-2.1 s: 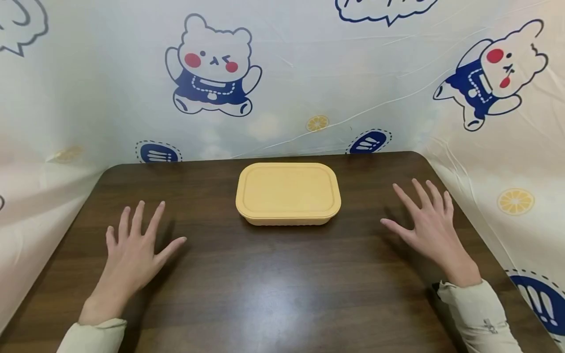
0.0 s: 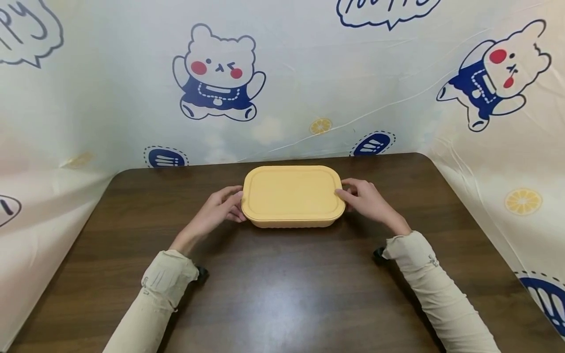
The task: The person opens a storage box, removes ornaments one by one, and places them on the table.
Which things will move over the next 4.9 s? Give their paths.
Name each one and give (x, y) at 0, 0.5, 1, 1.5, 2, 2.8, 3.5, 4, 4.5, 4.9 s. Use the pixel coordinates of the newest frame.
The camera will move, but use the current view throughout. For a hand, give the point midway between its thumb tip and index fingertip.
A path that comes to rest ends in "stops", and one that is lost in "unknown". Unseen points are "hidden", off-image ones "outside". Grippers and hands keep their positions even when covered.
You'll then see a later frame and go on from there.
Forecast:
yellow box lid: (293, 193) (295, 192) (295, 190) (295, 188) (298, 187) (299, 209) (299, 230) (299, 260) (298, 268) (299, 268)
left hand: (234, 190) (237, 192) (238, 192) (238, 190) (238, 189) (238, 196) (242, 216) (243, 231) (242, 244) (245, 245)
right hand: (329, 188) (330, 185) (332, 181) (333, 180) (339, 180) (343, 201) (342, 218) (341, 236) (345, 253) (344, 253)

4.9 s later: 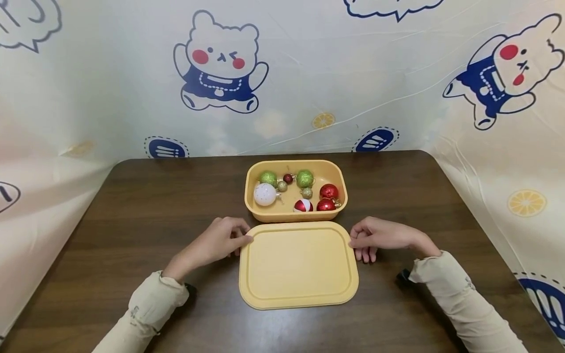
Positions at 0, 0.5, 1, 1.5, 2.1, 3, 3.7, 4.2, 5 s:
shiny red ball ornament: (328, 192) (328, 192) (328, 192) (328, 192) (328, 192) (327, 190) (331, 182) (341, 175) (361, 167)
left hand: (244, 240) (242, 234) (229, 211) (233, 185) (245, 193) stops
right hand: (344, 249) (344, 240) (347, 206) (330, 179) (320, 185) (315, 186) (319, 181) (329, 173) (352, 164)

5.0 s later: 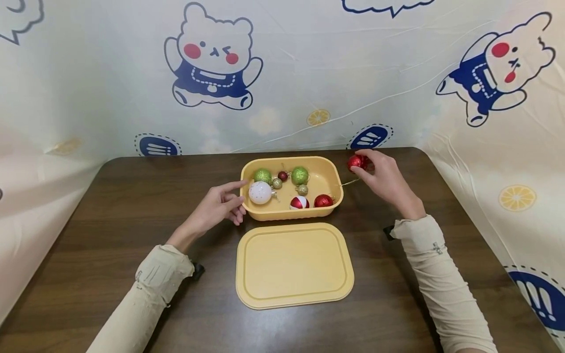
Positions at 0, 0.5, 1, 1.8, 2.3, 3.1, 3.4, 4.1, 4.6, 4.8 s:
shiny red ball ornament: (357, 164) (361, 168) (360, 177) (359, 182) stops
right hand: (347, 161) (351, 166) (349, 174) (350, 172) (350, 168) (338, 167) (329, 174) (311, 196) (308, 200) (308, 203)

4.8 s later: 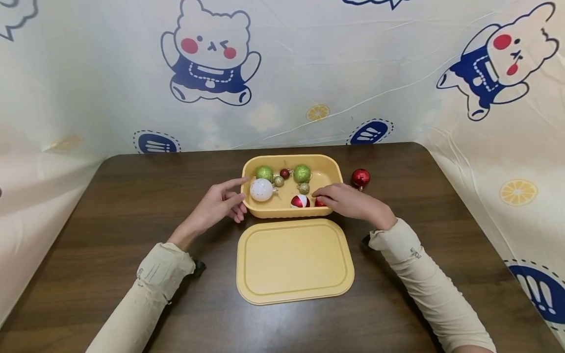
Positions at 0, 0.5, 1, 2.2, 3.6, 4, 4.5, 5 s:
shiny red ball ornament: (322, 201) (324, 197) (326, 182) (357, 160) (381, 173) (380, 178) stops
right hand: (307, 199) (308, 194) (311, 177) (348, 154) (374, 166) stops

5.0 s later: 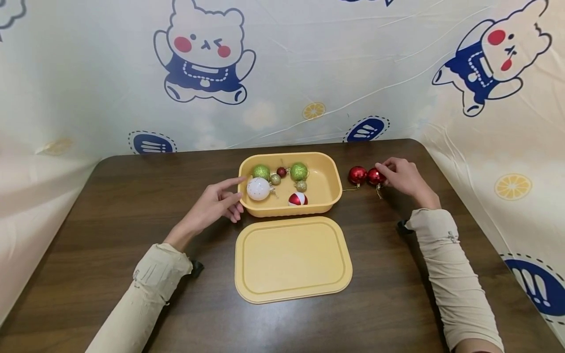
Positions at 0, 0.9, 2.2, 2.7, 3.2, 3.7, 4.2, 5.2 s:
right hand: (371, 168) (372, 166) (356, 158) (340, 163) (315, 178) (300, 193) (291, 196) (287, 200)

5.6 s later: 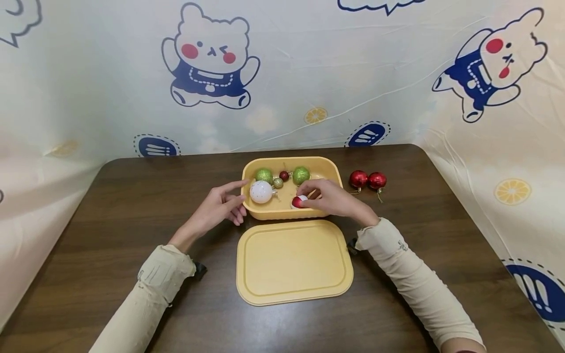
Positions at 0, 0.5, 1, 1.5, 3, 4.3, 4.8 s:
red and white ball ornament: (300, 202) (303, 199) (304, 193) (311, 186) (345, 170) (383, 164) (395, 171)
right hand: (291, 201) (293, 195) (296, 188) (301, 183) (337, 165) (374, 157) (388, 164)

